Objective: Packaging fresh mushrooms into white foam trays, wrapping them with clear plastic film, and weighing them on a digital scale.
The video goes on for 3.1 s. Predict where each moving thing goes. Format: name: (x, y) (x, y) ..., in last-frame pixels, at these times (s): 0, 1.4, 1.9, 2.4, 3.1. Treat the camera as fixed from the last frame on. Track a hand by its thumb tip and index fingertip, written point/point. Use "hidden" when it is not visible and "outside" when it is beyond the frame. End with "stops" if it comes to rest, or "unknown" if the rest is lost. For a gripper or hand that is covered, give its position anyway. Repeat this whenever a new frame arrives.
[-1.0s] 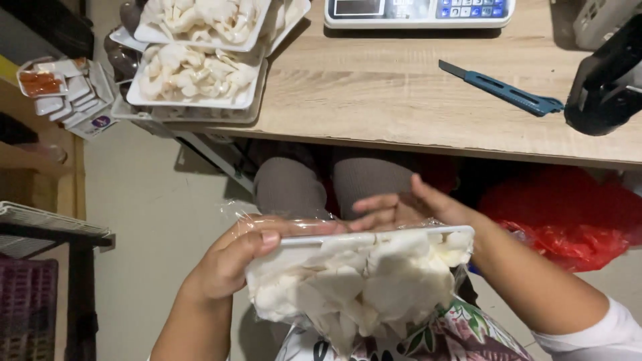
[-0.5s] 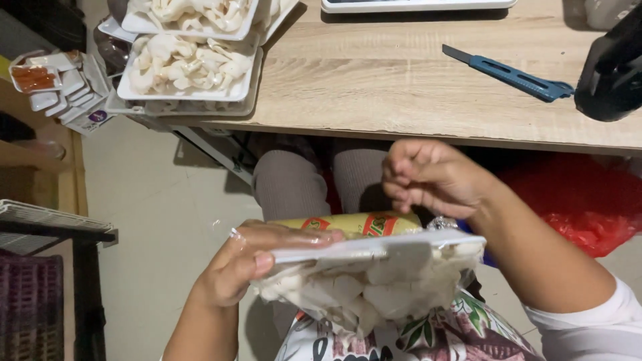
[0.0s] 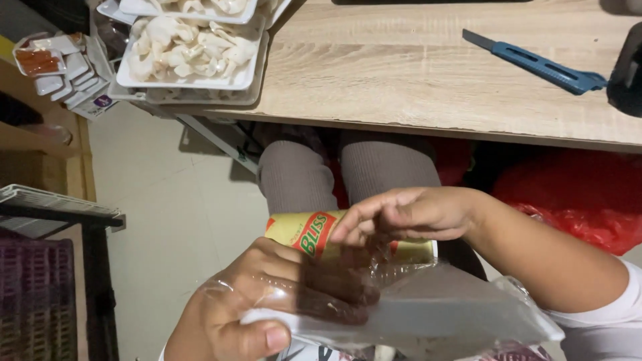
white foam tray of mushrooms in clear film: (406, 319) (409, 322) (398, 301) (377, 257) (384, 257)
left hand: (289, 333)/(335, 322) outside (284, 306)/(343, 300) (292, 226)/(331, 225) (300, 223)/(335, 215)
right hand: (388, 213)/(337, 240) (412, 289)/(413, 291) (454, 203)/(455, 207) (447, 166)/(451, 167) (474, 209)/(480, 208)

